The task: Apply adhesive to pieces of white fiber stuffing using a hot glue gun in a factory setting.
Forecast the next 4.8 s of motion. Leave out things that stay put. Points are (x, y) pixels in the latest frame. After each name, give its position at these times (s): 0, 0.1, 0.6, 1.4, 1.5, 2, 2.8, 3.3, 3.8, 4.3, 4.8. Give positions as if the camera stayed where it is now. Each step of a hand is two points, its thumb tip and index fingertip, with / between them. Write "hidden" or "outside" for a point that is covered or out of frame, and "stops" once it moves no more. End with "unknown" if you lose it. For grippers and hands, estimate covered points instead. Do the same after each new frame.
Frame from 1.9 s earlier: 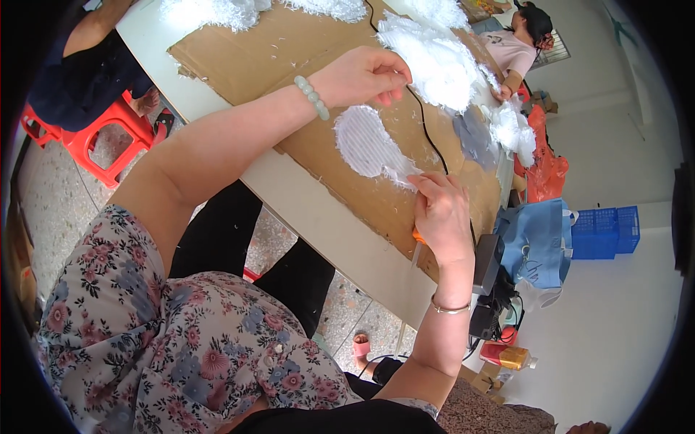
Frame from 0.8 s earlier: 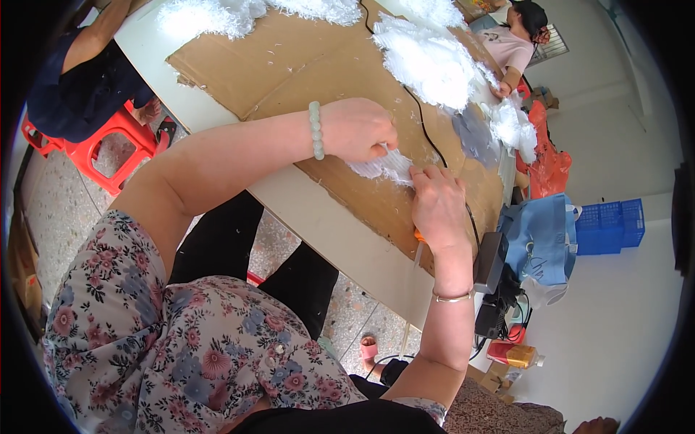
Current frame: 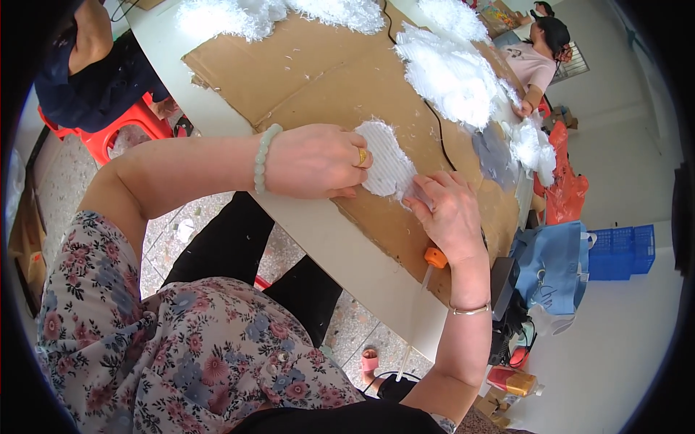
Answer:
white furry fabric piece: (386, 163) (387, 163) (389, 165) (391, 167) (393, 167) (396, 171) (418, 188) (397, 160) (394, 158) (390, 159) (389, 160)
orange hot glue gun: (435, 256) (435, 256) (435, 256) (435, 256) (435, 256) (453, 242) (498, 244) (469, 218) (463, 212) (458, 206) (449, 194)
left hand: (342, 192)/(350, 179) (343, 194)/(352, 181) (343, 193)/(352, 181) (344, 192)/(353, 179) (344, 192)/(353, 178) (341, 184)/(366, 166) (387, 213)/(398, 189) (376, 225)/(390, 206) (377, 226)/(392, 206) (367, 232)/(388, 212) (368, 236)/(387, 214)
right hand: (414, 202)/(421, 180) (411, 200)/(422, 179) (410, 197)/(426, 179) (426, 203)/(437, 179) (443, 213)/(454, 188) (457, 272)/(468, 243) (476, 268)/(479, 244) (462, 245)/(456, 229) (454, 239)/(451, 230) (451, 235)/(451, 231) (443, 227)/(449, 218)

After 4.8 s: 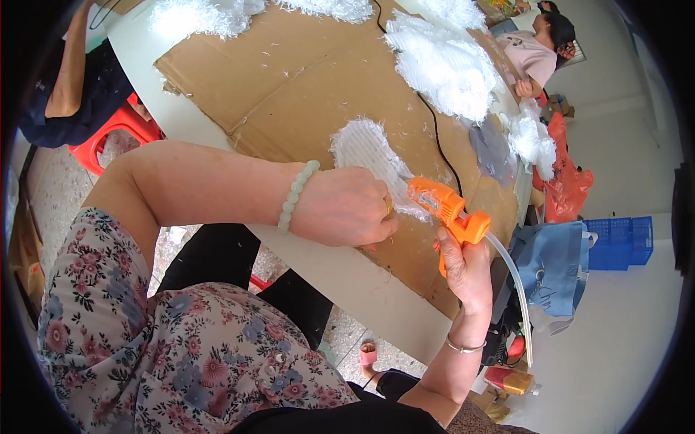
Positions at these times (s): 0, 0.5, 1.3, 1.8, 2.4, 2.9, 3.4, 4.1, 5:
orange hot glue gun: (446, 208) (436, 187) (430, 174) (427, 159) (426, 161) (416, 148) (431, 165) (432, 161) (427, 188)
right hand: (439, 232)/(445, 221) (433, 214)/(439, 207) (428, 201)/(434, 196) (430, 187)/(429, 184) (427, 192)/(432, 184) (421, 180)/(424, 179) (435, 190)/(432, 191) (428, 188)/(430, 186) (425, 212)/(428, 208)

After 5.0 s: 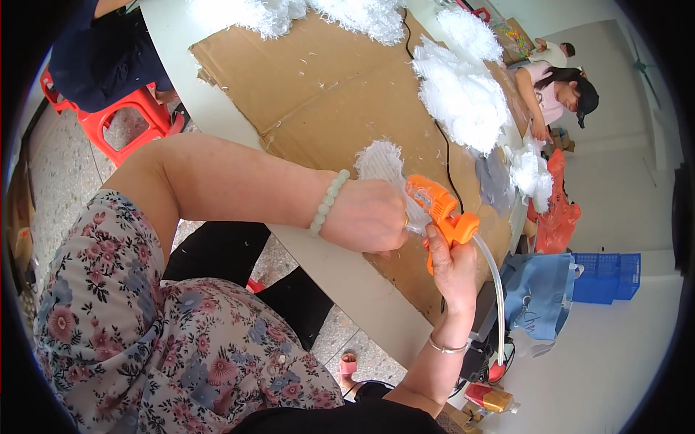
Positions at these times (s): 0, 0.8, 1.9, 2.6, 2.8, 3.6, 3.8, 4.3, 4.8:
orange hot glue gun: (441, 208) (452, 233) (463, 235) (452, 240) (449, 246) (454, 244) (468, 244) (449, 233) (442, 205)
right hand: (431, 230)/(433, 227) (442, 256)/(442, 250) (451, 251)/(450, 245) (441, 258)/(442, 256) (437, 265)/(438, 263) (445, 262)/(448, 256) (451, 261)/(451, 255) (439, 251)/(436, 248) (433, 224)/(430, 223)

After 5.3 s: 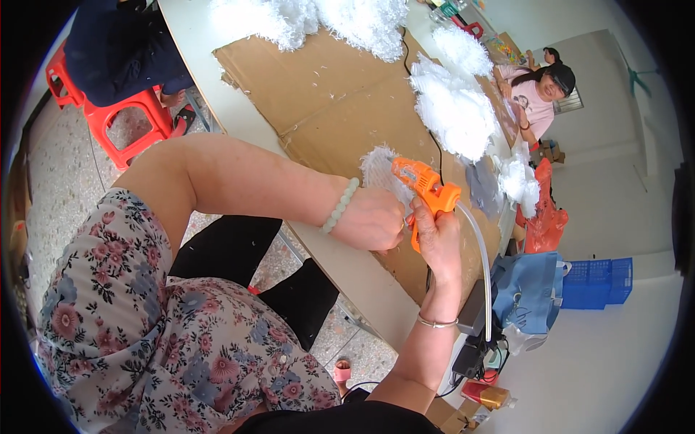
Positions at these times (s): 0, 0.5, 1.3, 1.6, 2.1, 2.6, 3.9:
white furry fabric piece: (384, 179) (387, 180) (388, 184) (386, 186) (388, 184) (395, 188) (389, 182)
orange hot glue gun: (427, 186) (430, 179) (425, 182) (423, 185) (422, 183) (452, 218) (430, 228)
left hand: (374, 247)/(379, 231) (375, 238)/(386, 223) (375, 241)/(384, 226) (376, 239)/(388, 225) (370, 236)/(386, 230) (352, 235)/(368, 224) (349, 221)/(370, 203)
right hand: (419, 201)/(416, 205) (423, 193)/(416, 195) (419, 197)/(412, 202) (420, 199)/(413, 205) (417, 194)/(412, 206) (447, 229)/(436, 232) (424, 244)/(420, 247)

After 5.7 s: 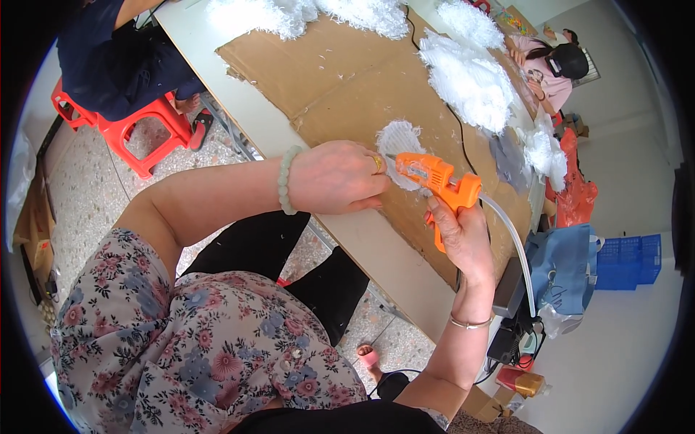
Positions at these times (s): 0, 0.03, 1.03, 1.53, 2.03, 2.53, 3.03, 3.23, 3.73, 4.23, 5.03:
orange hot glue gun: (440, 179) (442, 180) (446, 189) (442, 170) (445, 164) (442, 159) (456, 158) (461, 163) (446, 140) (457, 161) (453, 150)
left hand: (372, 204)/(370, 186) (371, 204)/(370, 186) (371, 203)/(370, 187) (372, 204)/(369, 188) (368, 204)/(372, 184) (369, 204)/(373, 184) (374, 193)/(381, 177) (371, 137)/(377, 133) (375, 120)/(372, 118) (382, 141)/(381, 139) (373, 147)/(383, 143)
right hand: (431, 203)/(434, 200) (432, 203)/(434, 201) (439, 210)/(438, 210) (435, 189)/(435, 193) (437, 183)/(436, 189) (436, 175)/(433, 184) (444, 170)/(439, 179) (452, 176)/(443, 176) (438, 150)/(432, 162) (446, 173)/(440, 179) (441, 166)/(436, 171)

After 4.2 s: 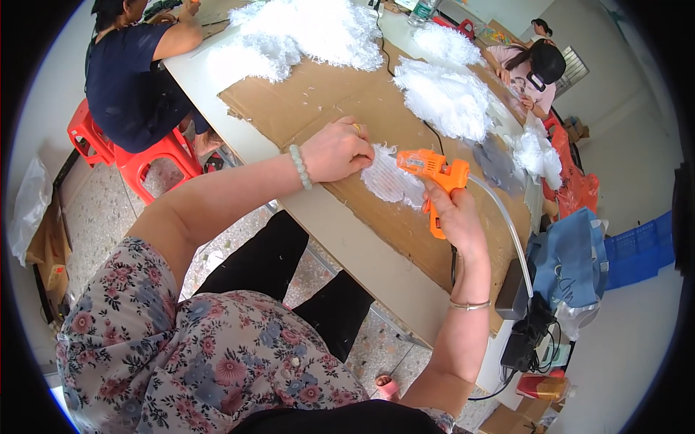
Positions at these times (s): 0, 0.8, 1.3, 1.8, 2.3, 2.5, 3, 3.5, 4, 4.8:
white furry fabric piece: (392, 179) (394, 179) (396, 176) (399, 175) (407, 187) (407, 182) (414, 190) (416, 192) (416, 188) (419, 196)
orange hot glue gun: (437, 171) (431, 162) (430, 212) (428, 210) (434, 226) (438, 221) (441, 233) (458, 233) (448, 220) (481, 238)
left hand: (365, 164)/(365, 162) (357, 170)/(367, 165) (362, 163)/(370, 164) (372, 167)/(377, 159) (377, 167)/(386, 167) (377, 177)/(382, 174) (383, 186)/(380, 181) (382, 182)/(390, 183) (387, 191)/(392, 183) (396, 188)/(404, 185)
right hand: (427, 183)/(424, 191) (421, 179)/(420, 185) (421, 231)/(425, 228) (418, 230)/(424, 228) (422, 246)/(426, 247) (424, 241)/(428, 239) (429, 253)/(432, 248) (448, 249)/(446, 246) (439, 236)/(438, 236) (470, 252)/(466, 248)

